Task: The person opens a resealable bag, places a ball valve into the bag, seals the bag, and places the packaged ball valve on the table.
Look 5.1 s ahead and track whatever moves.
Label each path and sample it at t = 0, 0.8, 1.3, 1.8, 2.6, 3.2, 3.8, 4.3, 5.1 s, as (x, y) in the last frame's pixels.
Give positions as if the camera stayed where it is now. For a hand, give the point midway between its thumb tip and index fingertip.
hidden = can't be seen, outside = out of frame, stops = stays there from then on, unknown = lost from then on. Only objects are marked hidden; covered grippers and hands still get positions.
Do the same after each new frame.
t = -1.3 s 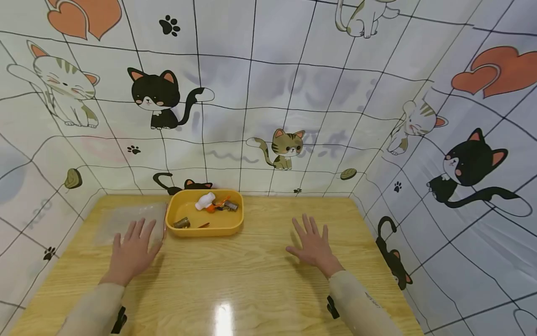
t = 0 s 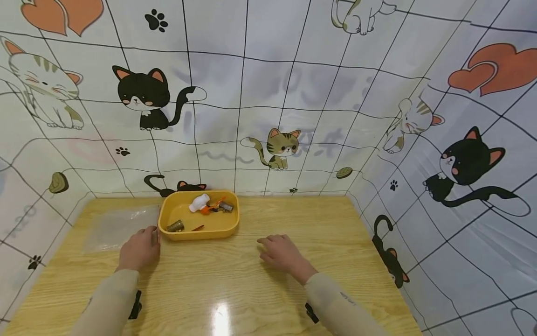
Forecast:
clear resealable bag with red zip strip: (122, 229) (121, 231) (122, 228) (126, 227) (191, 263) (192, 265) (203, 259) (210, 259) (220, 258)
left hand: (160, 234) (157, 237) (139, 228) (159, 229) (226, 259) (232, 254) (236, 255) (239, 255) (236, 261)
right hand: (262, 249) (258, 253) (252, 255) (240, 262) (223, 257) (229, 262) (233, 268) (237, 260) (249, 242)

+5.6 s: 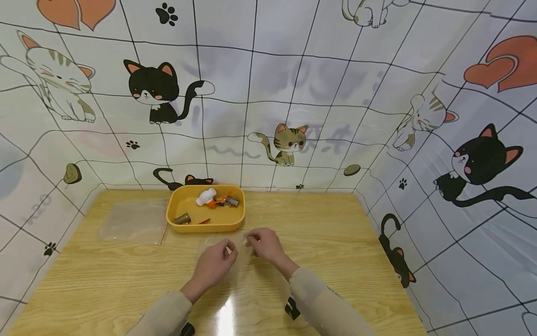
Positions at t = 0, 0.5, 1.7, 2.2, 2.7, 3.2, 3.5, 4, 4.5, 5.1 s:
clear resealable bag with red zip strip: (225, 250) (225, 254) (184, 252) (174, 252) (175, 251) (180, 249) (184, 249) (185, 249) (189, 248) (195, 248)
brass ball valve with red lever: (185, 219) (185, 219) (185, 219) (180, 221) (188, 217) (210, 217) (210, 216) (210, 218) (213, 208) (225, 211)
left hand: (239, 253) (230, 246) (189, 238) (177, 238) (176, 237) (182, 236) (186, 236) (188, 235) (192, 231) (199, 230)
right hand: (249, 238) (247, 240) (195, 219) (178, 222) (189, 224) (214, 219) (215, 217) (213, 216) (216, 207) (226, 207)

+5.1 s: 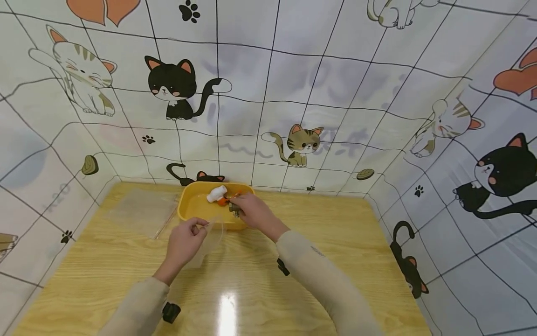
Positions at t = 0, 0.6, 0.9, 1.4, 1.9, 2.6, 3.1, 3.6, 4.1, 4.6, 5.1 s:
clear resealable bag with red zip strip: (206, 245) (209, 244) (211, 245) (215, 249) (216, 254) (219, 256) (219, 254) (220, 249) stops
brass ball valve with red lever: (236, 209) (240, 219) (236, 228) (232, 241) (230, 251) (232, 239) (231, 243) (221, 250) stops
left hand: (210, 227) (214, 227) (219, 227) (224, 229) (227, 232) (230, 234) (228, 230) (228, 224) (223, 220) stops
right hand: (237, 206) (241, 218) (236, 228) (233, 242) (234, 253) (226, 242) (233, 247) (232, 242) (225, 240) (228, 242) (232, 238)

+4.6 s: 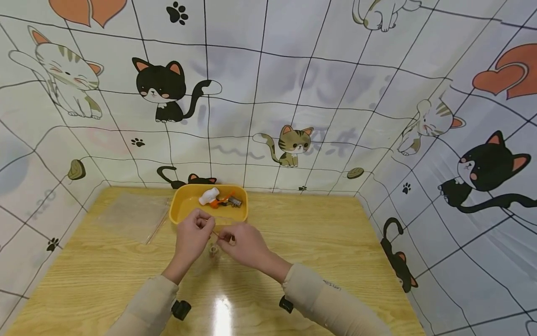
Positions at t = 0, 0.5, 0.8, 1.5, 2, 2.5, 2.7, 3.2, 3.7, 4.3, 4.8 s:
clear resealable bag with red zip strip: (212, 248) (213, 249) (214, 250) (223, 250) (229, 248) (234, 243) (235, 243) (237, 246) (239, 248) stops
brass ball valve with red lever: (214, 250) (213, 251) (213, 254) (224, 253) (226, 256) (229, 256) (230, 256) (230, 257) stops
left hand: (215, 221) (213, 219) (211, 216) (210, 223) (216, 230) (223, 228) (223, 227) (230, 225) (229, 231) (234, 233) (234, 233)
right hand: (220, 244) (224, 239) (228, 235) (247, 229) (254, 225) (260, 221) (257, 218) (232, 228) (235, 229) stops

